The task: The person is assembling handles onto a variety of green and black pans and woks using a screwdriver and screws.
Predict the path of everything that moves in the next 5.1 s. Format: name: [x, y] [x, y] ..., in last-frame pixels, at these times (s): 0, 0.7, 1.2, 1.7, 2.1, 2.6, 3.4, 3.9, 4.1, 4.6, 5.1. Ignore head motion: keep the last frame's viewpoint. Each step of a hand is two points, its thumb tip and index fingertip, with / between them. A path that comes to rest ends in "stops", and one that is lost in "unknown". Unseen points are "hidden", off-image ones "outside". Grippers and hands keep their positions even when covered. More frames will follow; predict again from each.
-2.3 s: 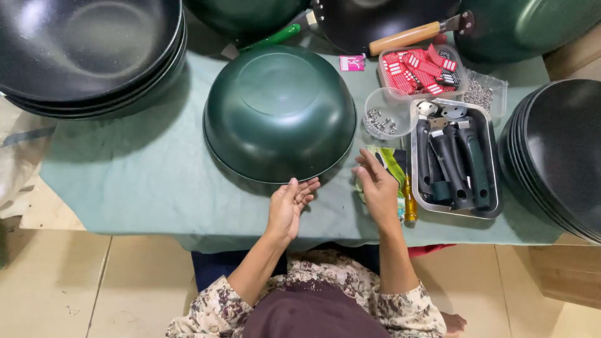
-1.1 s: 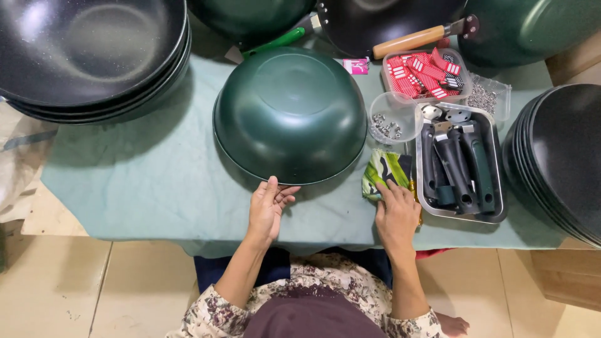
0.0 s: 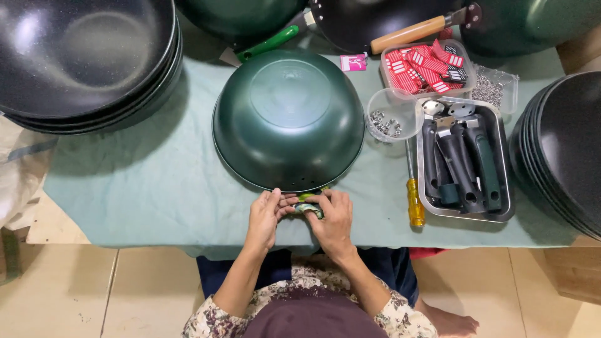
green and black pan handle with metal bracket: [486, 166] [486, 166] [486, 166] [486, 166] [486, 166] [486, 166] [484, 160] [451, 153] [443, 154] [430, 152] [429, 150]
black pan handle with metal bracket: hidden hidden hidden hidden hidden hidden hidden [493, 148] [481, 148] [491, 135] [502, 145]
left hand: [276, 188]/[283, 196] [271, 186]/[278, 184] [279, 192]/[281, 185] [286, 205]/[271, 192] [340, 208]/[344, 190] [442, 184]/[449, 176] [450, 171]/[451, 162] [447, 176]/[440, 152] [435, 173]/[432, 150] [422, 166]/[419, 148] [420, 165]/[418, 148]
right hand: [305, 209]/[308, 201] [316, 197]/[323, 185] [310, 185]/[313, 176] [332, 195]/[332, 183] [383, 190]/[378, 180] [473, 205]/[477, 196] [481, 181]/[491, 164] [477, 185]/[473, 171] [479, 178]/[484, 167] [483, 164]/[497, 150] [495, 176]/[514, 164]

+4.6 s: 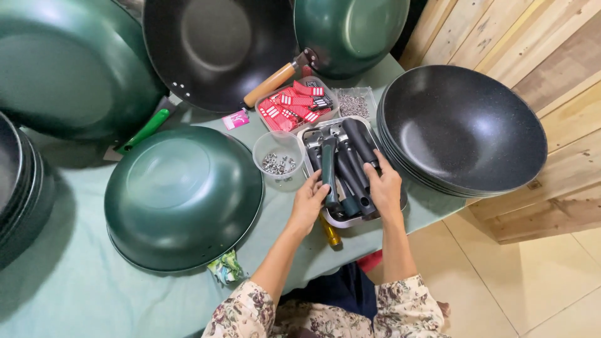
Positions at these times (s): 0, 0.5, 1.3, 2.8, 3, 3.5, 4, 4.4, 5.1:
green and black pan handle with metal bracket: [329, 171] [327, 170] [326, 170] [233, 236] [205, 256] [201, 295] [197, 307] [226, 284] [252, 258]
left hand: [326, 186]/[320, 171] [325, 186]/[319, 171] [322, 188]/[317, 172] [233, 252]/[246, 227] [203, 269]/[221, 246] [197, 288]/[220, 275] [238, 304]/[249, 279] [262, 283]/[267, 261] [269, 270]/[264, 249]
right hand: [366, 167]/[373, 152] [377, 174]/[387, 159] [362, 188]/[373, 159] [316, 186]/[316, 172] [270, 199]/[265, 186] [260, 222]/[258, 213] [224, 228]/[224, 208] [253, 257]/[260, 218] [270, 234]/[278, 211]

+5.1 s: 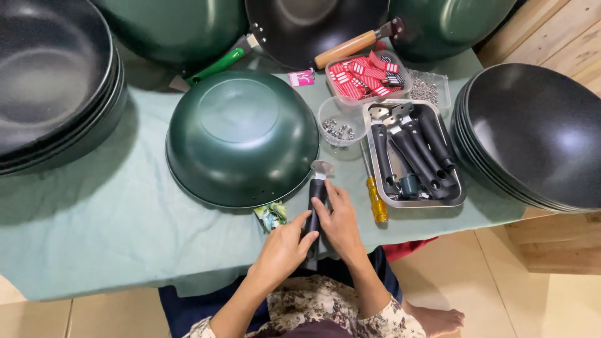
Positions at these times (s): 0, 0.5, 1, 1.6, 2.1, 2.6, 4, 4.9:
green and black pan handle with metal bracket: [316, 211] [298, 206] stops
handful of small metal screws and nuts: hidden hidden hidden hidden [330, 131] [328, 167] [307, 245] [283, 139]
left hand: [313, 232]/[309, 212] [317, 170]/[323, 157] [326, 139]/[322, 139] [316, 141]/[319, 140] [318, 131]/[324, 127] [321, 151]/[334, 152] [301, 237]/[318, 217] [264, 118]/[293, 113]
right hand: [315, 200]/[326, 180] [357, 160]/[351, 150] [329, 138]/[328, 131] [325, 133]/[327, 133] [335, 131]/[329, 126] [333, 166]/[323, 160] [346, 232]/[345, 226] [287, 139]/[288, 129]

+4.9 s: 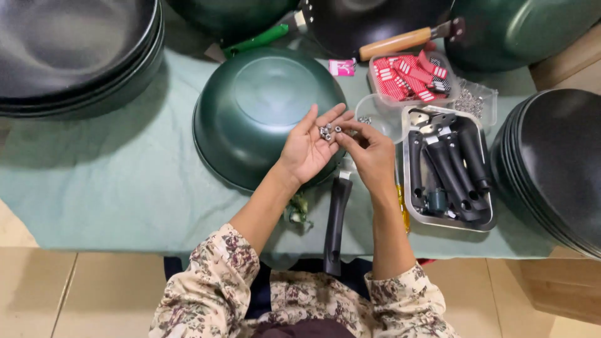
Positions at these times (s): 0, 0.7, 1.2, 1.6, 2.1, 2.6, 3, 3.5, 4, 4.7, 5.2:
handful of small metal screws and nuts: [328, 132] [327, 116] [322, 119] [319, 117] [325, 118] [328, 122] [330, 124] [332, 122] [331, 125] [343, 117] [380, 117]
left hand: [313, 107]/[342, 106] [309, 91]/[339, 89] [301, 92]/[337, 88] [293, 91]/[330, 84] [300, 94]/[339, 88] [301, 94]/[341, 89] [303, 96]/[344, 91] [307, 97]/[345, 94] [307, 98]/[346, 94] [323, 88]/[352, 89] [340, 78]/[358, 85]
right hand: [336, 134]/[339, 123] [335, 111]/[336, 101] [376, 110]/[367, 106] [348, 116]/[350, 113] [327, 126]/[333, 119] [394, 110]/[374, 99] [399, 110]/[375, 99] [338, 121]/[342, 107] [383, 112]/[372, 106] [347, 110]/[350, 105] [417, 107]/[394, 88]

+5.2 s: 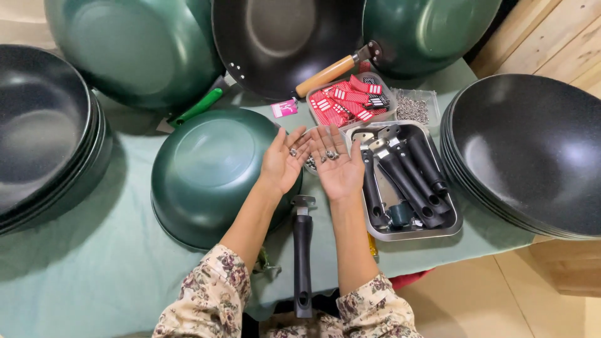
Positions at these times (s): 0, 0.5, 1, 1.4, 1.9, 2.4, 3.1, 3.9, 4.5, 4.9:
handful of small metal screws and nuts: [329, 155] [341, 154] [353, 157] [354, 158] [353, 158] [355, 160] [352, 160] hidden hidden [324, 243]
left hand: [282, 128]/[304, 128] [313, 129]/[317, 125] [318, 143]/[320, 147] [314, 143]/[315, 149] [315, 148]/[316, 154] [323, 151]/[320, 155] [324, 148]/[324, 154] [315, 212]/[313, 212] [320, 232]/[319, 233] [271, 243]/[277, 237]
right hand: [359, 138]/[334, 125] [378, 142]/[347, 123] [386, 148]/[364, 129] [386, 148]/[364, 130] [383, 147]/[362, 130] [385, 149]/[365, 134] [382, 148]/[363, 135] [332, 198]/[330, 183] [330, 228]/[317, 217] [339, 234]/[333, 223]

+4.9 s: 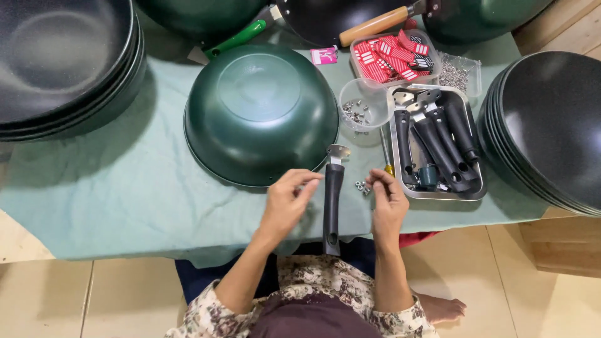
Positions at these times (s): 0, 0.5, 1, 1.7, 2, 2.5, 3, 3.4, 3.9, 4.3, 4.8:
dark green wok without a handle: [261, 115] [261, 115] [257, 105] [254, 96] [256, 95] [266, 94] [269, 97] stops
green and black pan handle with metal bracket: [332, 202] [320, 200] [326, 202] [331, 199] [332, 197] [341, 203] [378, 210] [323, 212] [315, 218] stops
left hand: [317, 182]/[322, 177] [253, 198]/[260, 191] [256, 180]/[255, 164] [259, 156]/[266, 149] [267, 150]/[282, 165] [289, 148]/[301, 160] [297, 152]/[308, 168] [281, 148]/[303, 151] [293, 150]/[301, 165] stops
right hand: [378, 183]/[374, 172] [316, 198]/[325, 178] [320, 200]/[320, 198] [343, 211]/[335, 208] [355, 228]/[341, 219] [349, 230]/[356, 222] [393, 254]/[415, 248] [337, 256]/[352, 245] [324, 265]/[341, 252] [324, 266]/[339, 254] [321, 266]/[337, 256]

